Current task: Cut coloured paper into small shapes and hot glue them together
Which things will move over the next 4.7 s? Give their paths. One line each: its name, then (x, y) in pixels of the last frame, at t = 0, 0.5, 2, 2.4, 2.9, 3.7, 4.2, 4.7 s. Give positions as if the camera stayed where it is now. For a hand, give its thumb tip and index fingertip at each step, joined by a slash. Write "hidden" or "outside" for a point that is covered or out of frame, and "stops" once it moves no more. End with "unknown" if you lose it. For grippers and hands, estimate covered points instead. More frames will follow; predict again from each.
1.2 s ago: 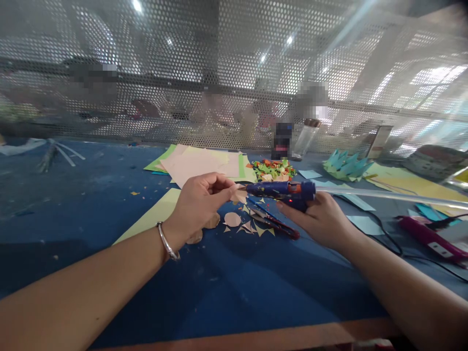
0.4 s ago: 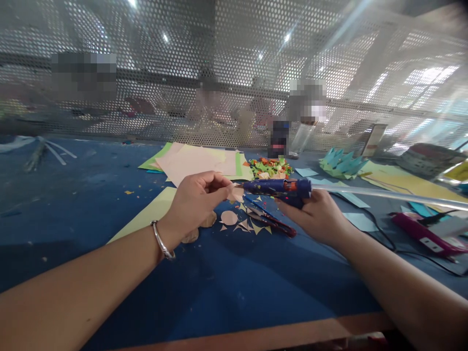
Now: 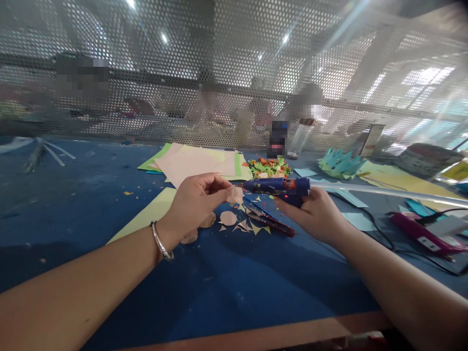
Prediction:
small peach paper petal: (235, 195) (238, 195) (253, 201) (250, 205) (252, 205) (242, 242) stops
long pale yellow paper strip: (148, 214) (148, 214) (148, 214) (148, 214) (148, 214) (148, 214) (148, 214) (133, 249)
left hand: (235, 191)/(234, 192) (233, 192)/(234, 191) (250, 205)/(248, 203) (253, 207)/(253, 209) (253, 208)/(248, 207) (219, 198)/(228, 197) (193, 188)/(191, 181) (181, 199)/(164, 192)
right hand: (276, 201)/(278, 205) (277, 189)/(285, 201) (263, 204)/(264, 212) (259, 210)/(261, 217) (259, 208)/(263, 216) (246, 242)/(263, 247) (258, 224)/(260, 229) (262, 217)/(264, 217)

